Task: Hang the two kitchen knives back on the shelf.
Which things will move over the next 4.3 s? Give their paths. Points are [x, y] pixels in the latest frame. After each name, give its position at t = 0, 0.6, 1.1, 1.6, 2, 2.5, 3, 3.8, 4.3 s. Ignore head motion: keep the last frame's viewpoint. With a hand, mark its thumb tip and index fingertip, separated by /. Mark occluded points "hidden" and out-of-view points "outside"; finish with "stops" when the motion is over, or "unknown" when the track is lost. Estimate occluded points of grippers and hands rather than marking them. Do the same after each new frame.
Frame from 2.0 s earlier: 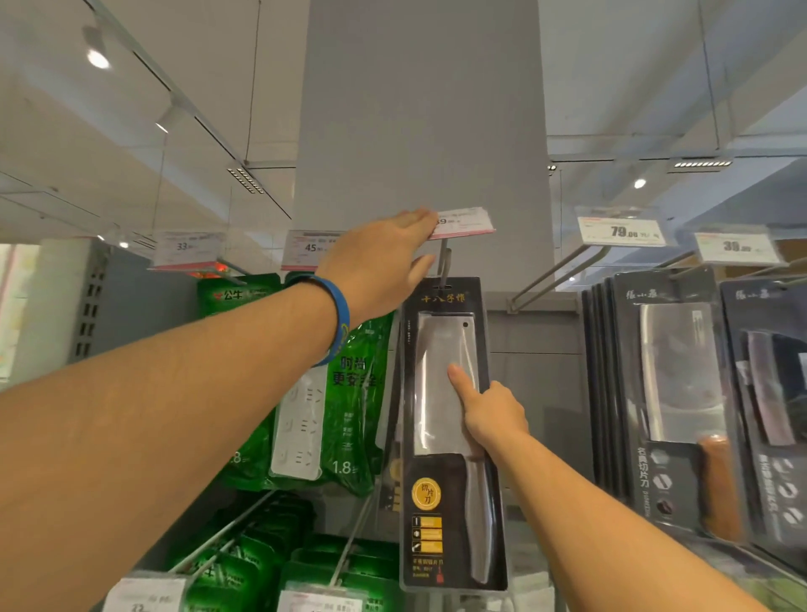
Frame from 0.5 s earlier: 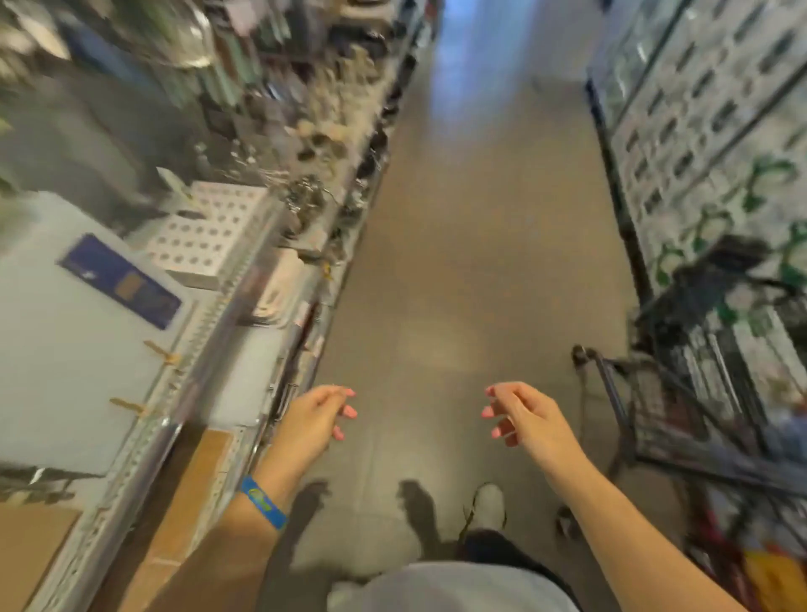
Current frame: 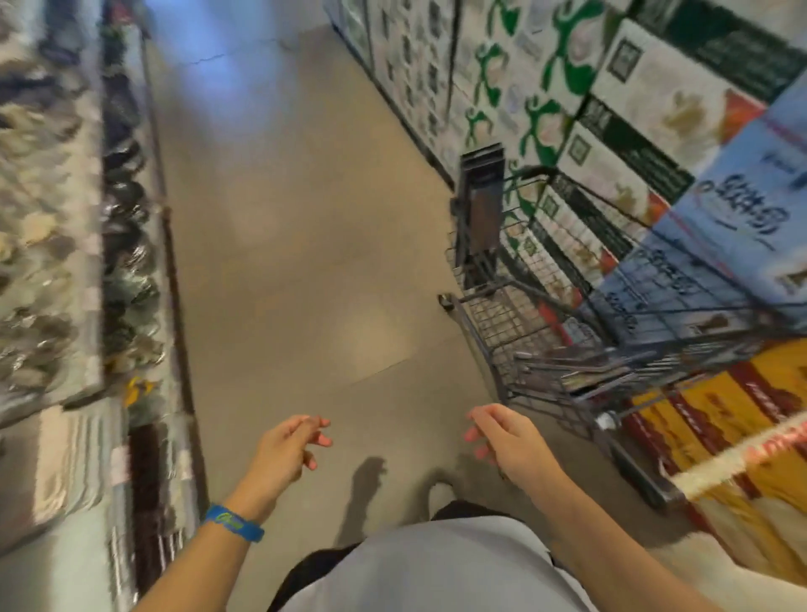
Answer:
cleaver in yellow pack: hidden [575, 362] [575, 362] [575, 362] [568, 324] [604, 274] [702, 104] [643, 47] outside
steel-handled cleaver in black pack: [595, 376] [595, 376] [595, 376] [549, 369] [543, 363] [578, 340] [693, 216] [714, 268] outside
left hand: [313, 422]/[329, 427] [434, 278]/[441, 289] [502, 255]/[507, 266] [559, 265]/[560, 278] [557, 264]/[559, 277] [571, 245]/[577, 244] [664, 174]/[677, 174] [663, 71]/[651, 92] outside
right hand: [478, 413]/[467, 426] [527, 333]/[514, 338] [603, 348]/[599, 358] [604, 366]/[618, 365] [575, 356]/[588, 355] [622, 302]/[623, 293] [800, 64]/outside [704, 169]/[733, 206] unknown

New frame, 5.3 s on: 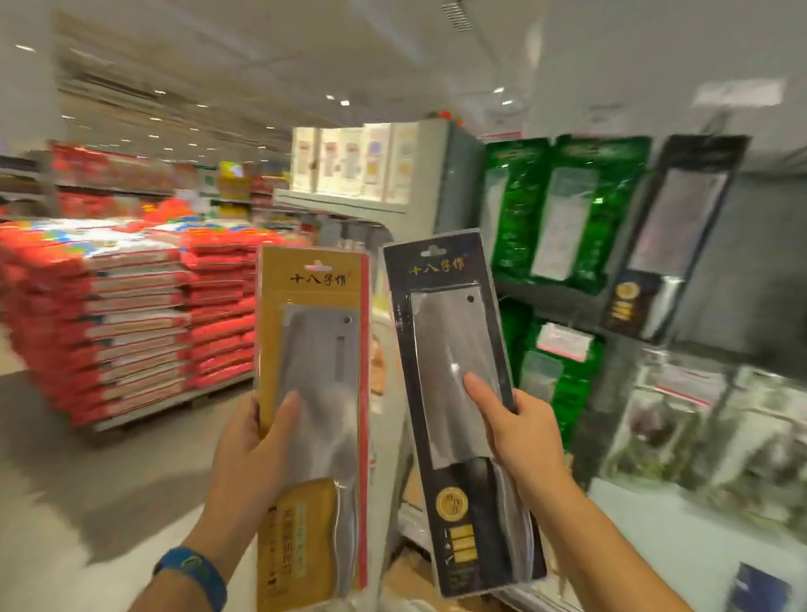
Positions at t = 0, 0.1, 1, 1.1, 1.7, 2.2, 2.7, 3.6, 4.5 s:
cleaver in yellow pack: [314, 429] [369, 400] [631, 333] [632, 311] [652, 222] [650, 240] [662, 236] [666, 246] [673, 223]
steel-handled cleaver in black pack: [462, 414] [509, 406] [750, 350] [752, 333] [766, 271] outside outside outside [772, 246]
price tag holder marked 89: [738, 93] [738, 93] [738, 93] [738, 93] [748, 74] [745, 53] stops
left hand: [300, 391]/[300, 408] [353, 364]/[352, 381] [619, 297]/[604, 313] [622, 279]/[602, 299] [647, 184]/[623, 209] [643, 211]/[614, 234] [661, 196]/[633, 225] [664, 206]/[648, 232] [741, 101]/[760, 58]
right hand: [476, 377]/[484, 417] [518, 371]/[526, 411] [771, 321]/[766, 341] [765, 311]/[766, 329] [794, 229]/outside outside outside outside [800, 194]/outside

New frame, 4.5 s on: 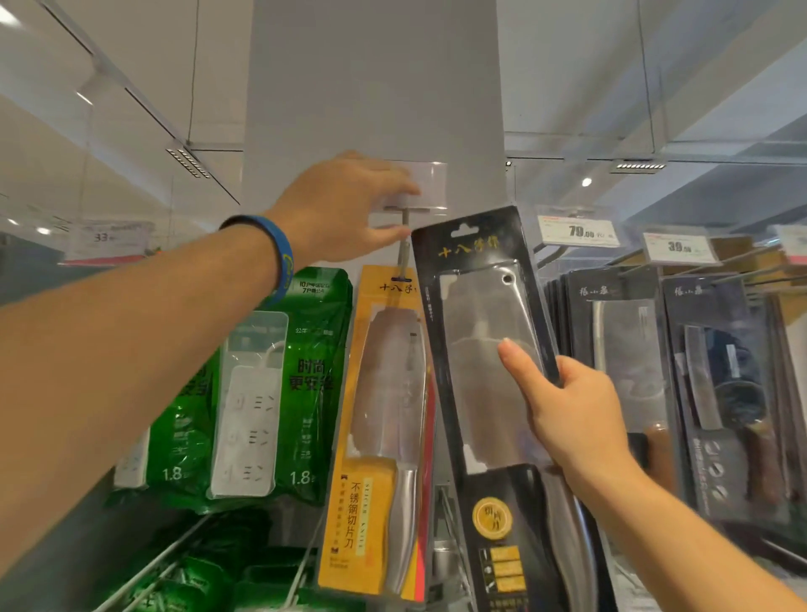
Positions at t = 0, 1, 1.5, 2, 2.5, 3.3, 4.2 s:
steel-handled cleaver in black pack: [504, 416] [425, 445] [434, 426] [434, 425] [433, 437] [411, 434] [446, 431]
price tag holder marked 89: [406, 185] [415, 205] stops
left hand: [411, 224]/[416, 179] [402, 205]/[385, 204] [401, 207]/[384, 207] [399, 205]/[384, 209] stops
right hand: [508, 342]/[557, 396] [431, 393]/[470, 452] [444, 368]/[481, 427] [442, 373]/[473, 433] [441, 384]/[481, 442] [422, 375]/[452, 431] [454, 375]/[483, 437]

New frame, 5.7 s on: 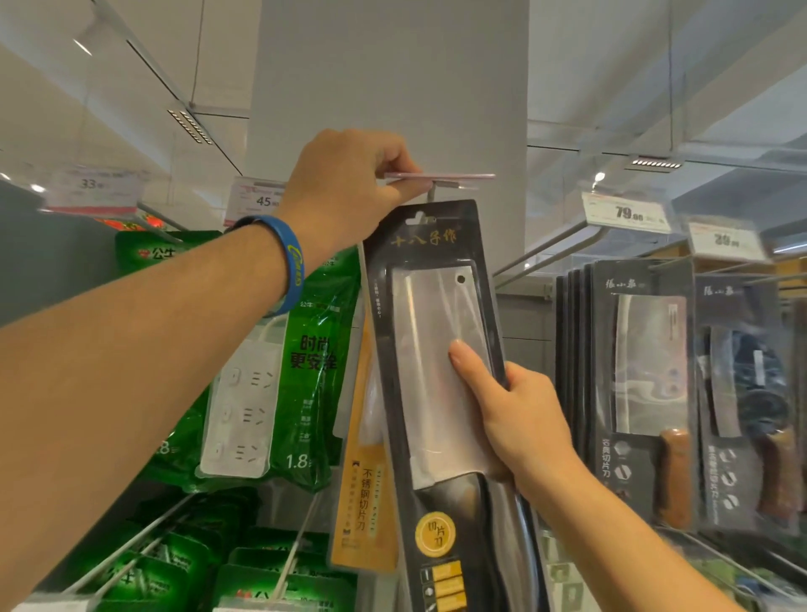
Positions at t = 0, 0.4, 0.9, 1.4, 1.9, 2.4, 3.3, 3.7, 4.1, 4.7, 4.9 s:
steel-handled cleaver in black pack: [448, 410] [465, 429] [417, 419] [410, 427] [427, 536] hidden hidden hidden hidden hidden hidden
left hand: [430, 172]/[420, 172] [430, 173]/[420, 174] [417, 206]/[425, 168] [389, 241]/[392, 204] outside unknown
right hand: [456, 348]/[470, 399] [465, 353]/[505, 411] [427, 353]/[443, 387] [449, 371]/[466, 396] outside unknown

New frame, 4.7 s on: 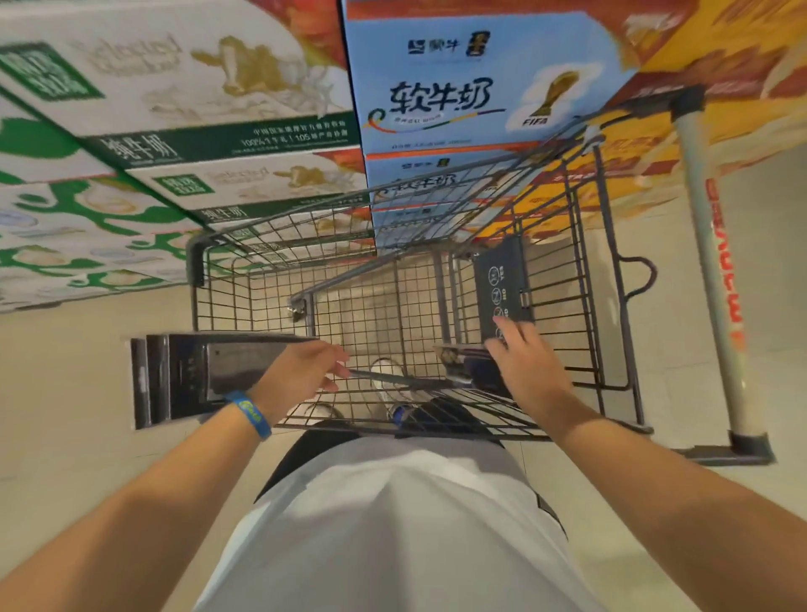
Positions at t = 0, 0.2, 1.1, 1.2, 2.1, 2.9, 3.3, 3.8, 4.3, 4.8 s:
steel-handled cleaver in black pack: [479, 366] [483, 374] [194, 286] [110, 328] [119, 475] [263, 364] [693, 511] outside outside hidden
black-handled cleaver in black pack: [237, 372] [237, 372] hidden hidden [245, 387] [490, 367] outside outside outside hidden
left hand: [336, 349]/[347, 359] [338, 350]/[350, 361] [200, 320]/[192, 327] [139, 338]/[136, 353] [60, 478]/[111, 476] [254, 354]/[253, 356] outside/[696, 478] outside outside unknown
right hand: [508, 379]/[500, 344] [522, 386]/[525, 374] [175, 233]/[178, 142] [204, 269]/[218, 205] [263, 387]/[264, 379] [565, 353]/[554, 347] outside outside outside unknown

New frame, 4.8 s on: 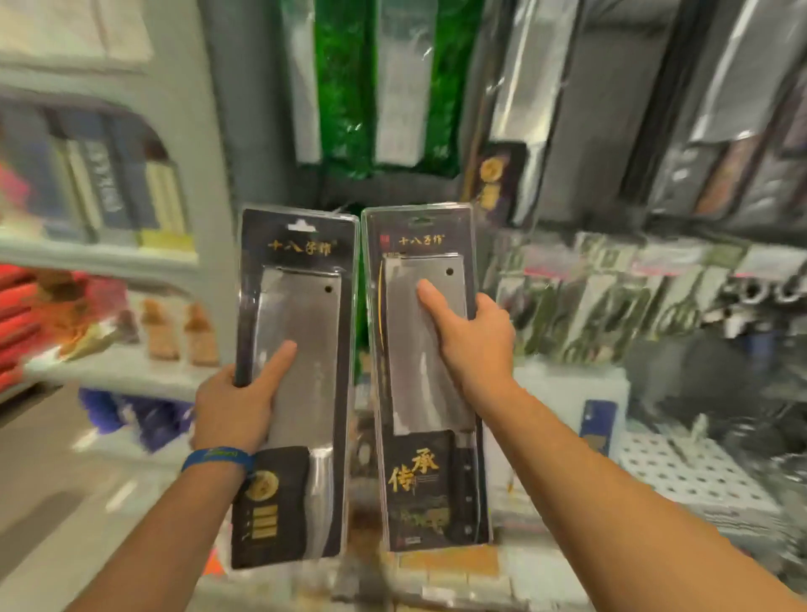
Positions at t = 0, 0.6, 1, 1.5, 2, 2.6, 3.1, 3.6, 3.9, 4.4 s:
steel-handled cleaver in black pack: [294, 385] [452, 166] [513, 88] [529, 80] [525, 86] [522, 97] [513, 76] [522, 74] [515, 89] [528, 121]
black-handled cleaver in black pack: [426, 376] [623, 151] [687, 9] outside outside outside outside outside outside [707, 10]
left hand: [290, 341]/[269, 381] [469, 107]/[440, 149] [514, 38]/[503, 72] [534, 23]/[517, 57] [535, 28]/[500, 82] [538, 28]/[502, 86] [524, 22]/[493, 80] [537, 7]/[496, 75] [526, 22]/[487, 86] [538, 46]/[494, 112]
right hand: [424, 284]/[439, 309] [639, 33]/[671, 99] outside outside outside outside outside outside outside outside

